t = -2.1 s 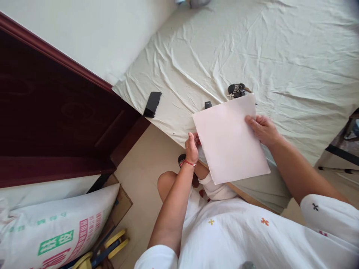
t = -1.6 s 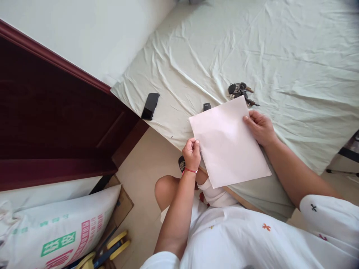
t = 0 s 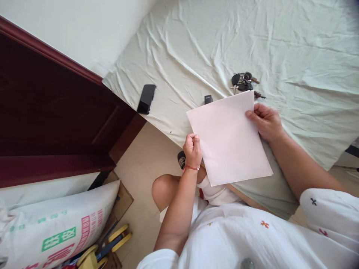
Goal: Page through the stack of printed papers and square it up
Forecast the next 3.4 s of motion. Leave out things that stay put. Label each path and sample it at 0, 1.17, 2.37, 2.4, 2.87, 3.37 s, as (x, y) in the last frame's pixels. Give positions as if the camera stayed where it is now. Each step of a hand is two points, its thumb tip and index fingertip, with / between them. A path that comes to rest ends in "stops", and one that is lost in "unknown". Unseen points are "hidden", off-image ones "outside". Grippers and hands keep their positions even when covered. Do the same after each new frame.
right hand: (245, 113)/(247, 113) (249, 108)/(250, 111) (273, 97)/(277, 105) (272, 98)/(277, 104) (275, 97)/(274, 99) (273, 98)/(275, 103)

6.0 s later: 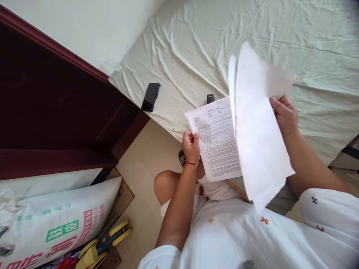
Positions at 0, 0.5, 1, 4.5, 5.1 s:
stack of white printed papers: (233, 137) (231, 136) (232, 138) (225, 139) (237, 132)
right hand: (268, 100)/(269, 98) (245, 113)/(251, 109) (246, 113)/(247, 111) (270, 101)/(271, 99) (264, 104)/(268, 97)

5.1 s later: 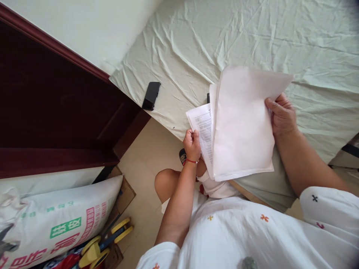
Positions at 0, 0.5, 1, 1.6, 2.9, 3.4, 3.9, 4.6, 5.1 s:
stack of white printed papers: (237, 130) (233, 136) (233, 136) (233, 135) (225, 137) (226, 137) (229, 137) (246, 135) (241, 133)
right hand: (264, 101)/(268, 95) (246, 111)/(251, 110) unknown

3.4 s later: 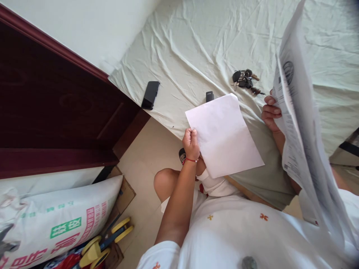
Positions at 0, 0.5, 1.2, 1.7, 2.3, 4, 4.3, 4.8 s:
stack of white printed papers: (224, 136) (227, 135) (244, 133) (240, 131) (231, 134) (236, 130) (224, 136) (225, 136)

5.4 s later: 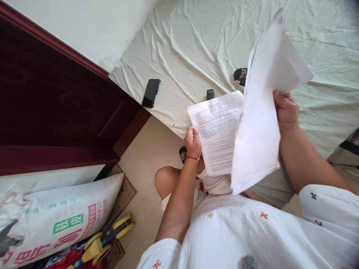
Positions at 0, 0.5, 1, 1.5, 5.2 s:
right hand: (271, 96)/(278, 91) (252, 104)/(253, 101) (252, 103)/(254, 102) (252, 104)/(253, 103) (270, 96)/(274, 94)

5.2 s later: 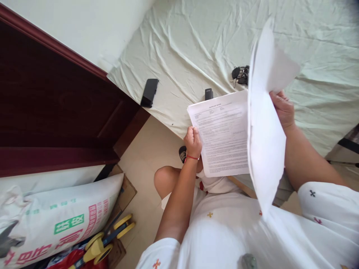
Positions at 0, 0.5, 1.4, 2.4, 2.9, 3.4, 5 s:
right hand: (268, 95)/(271, 93) (248, 104)/(250, 101) (245, 104)/(247, 104) (249, 101)/(254, 103) unknown

